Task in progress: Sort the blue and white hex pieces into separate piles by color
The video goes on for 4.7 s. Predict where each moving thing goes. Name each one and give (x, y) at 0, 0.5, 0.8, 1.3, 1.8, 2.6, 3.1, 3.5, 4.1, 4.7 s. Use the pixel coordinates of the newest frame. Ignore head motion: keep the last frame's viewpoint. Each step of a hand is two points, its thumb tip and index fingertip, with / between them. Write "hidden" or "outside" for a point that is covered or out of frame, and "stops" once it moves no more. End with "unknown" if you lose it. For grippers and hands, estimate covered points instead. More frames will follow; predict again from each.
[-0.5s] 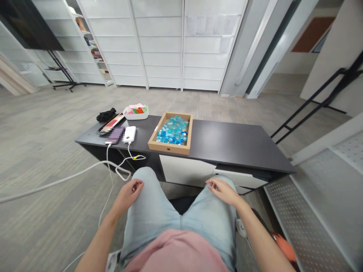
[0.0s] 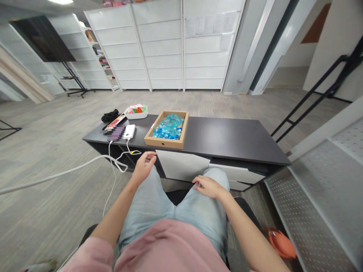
curved clear blue tube: hidden hidden hidden (156, 123) (197, 158) (212, 150) (212, 148) (210, 148) (215, 148) (215, 153)
left hand: (156, 155)/(158, 154) (157, 134)/(159, 132) (160, 133)/(161, 133) (159, 121)/(159, 122) (194, 157)/(197, 155) (150, 139)/(144, 134) (143, 125)/(147, 128) (143, 130)/(148, 129) stops
right hand: (197, 187)/(191, 185) (194, 186)/(189, 185) (194, 186)/(188, 184) (195, 188)/(188, 185) (207, 161)/(204, 154) (215, 156)/(220, 158) (213, 155)/(218, 150) (215, 153)/(215, 155) (215, 157)/(218, 157) (225, 157)/(220, 158)

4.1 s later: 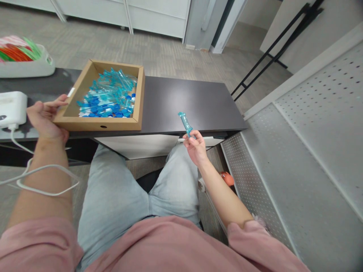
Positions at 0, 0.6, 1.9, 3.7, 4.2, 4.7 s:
curved clear blue tube: (186, 125) (186, 130) (180, 124) (216, 88) (220, 85) (220, 83)
left hand: (42, 106)/(61, 104) (41, 106)/(60, 102) (59, 100)/(62, 95) unknown
right hand: (187, 137)/(190, 135) (199, 134)/(192, 136) (185, 138)/(189, 136) (212, 95)/(214, 91) (212, 92)/(219, 90) (215, 90)/(222, 83)

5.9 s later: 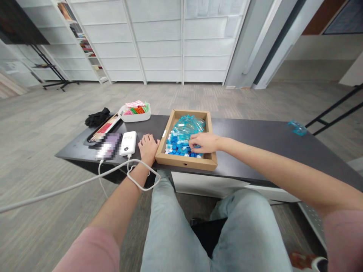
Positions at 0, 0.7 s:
curved clear blue tube: (190, 141) (251, 121)
right hand: (191, 152)/(196, 151) (253, 125)/(250, 125)

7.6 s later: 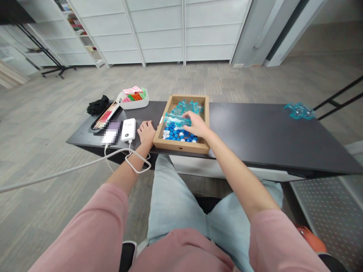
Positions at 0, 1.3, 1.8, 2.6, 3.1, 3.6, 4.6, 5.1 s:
straight clear blue tube: (177, 119) (329, 146) (337, 148) (346, 151) stops
straight clear blue tube: hidden hidden hidden hidden hidden (184, 106) (315, 145) (328, 147)
right hand: (184, 126)/(181, 118) (329, 155)/(335, 146) (338, 154)/(342, 149) (315, 133)/(328, 124) (186, 125)/(186, 123) (187, 112)/(187, 112) (313, 152)/(310, 145) (327, 157)/(322, 149)

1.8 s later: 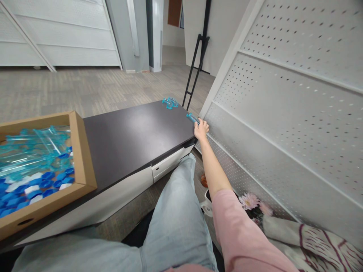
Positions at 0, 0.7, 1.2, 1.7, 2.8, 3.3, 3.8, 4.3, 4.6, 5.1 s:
straight clear blue tube: hidden hidden hidden outside (186, 123) (191, 121) stops
small square clear blue piece: hidden hidden hidden hidden hidden hidden hidden hidden (54, 166) (66, 140)
right hand: (196, 123)/(197, 119) (174, 117)/(179, 108) (47, 166)/(45, 162) (24, 149)/(28, 148) (186, 128)/(185, 123) (193, 127)/(190, 123) (188, 128)/(189, 120) (80, 159)/(79, 155) (68, 172)/(67, 166) (80, 125)/(80, 127)

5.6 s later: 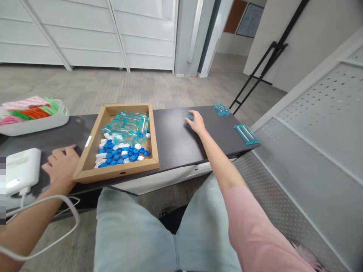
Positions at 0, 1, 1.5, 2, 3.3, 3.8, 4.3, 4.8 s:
small square clear blue piece: (190, 116) (183, 114) (186, 123) (197, 138) stops
straight clear blue tube: hidden hidden hidden hidden (133, 123) (228, 124) (237, 134) (238, 133)
left hand: (70, 157)/(75, 148) (68, 153)/(71, 153) (70, 150)/(69, 153) (72, 150)/(73, 150) (75, 150)/(78, 146) unknown
right hand: (183, 118)/(185, 113) (183, 119)/(181, 114) (187, 128)/(186, 124) (200, 145)/(195, 136) (142, 130)/(141, 130) (225, 133)/(221, 129) (228, 141)/(229, 138) (229, 142)/(230, 139)

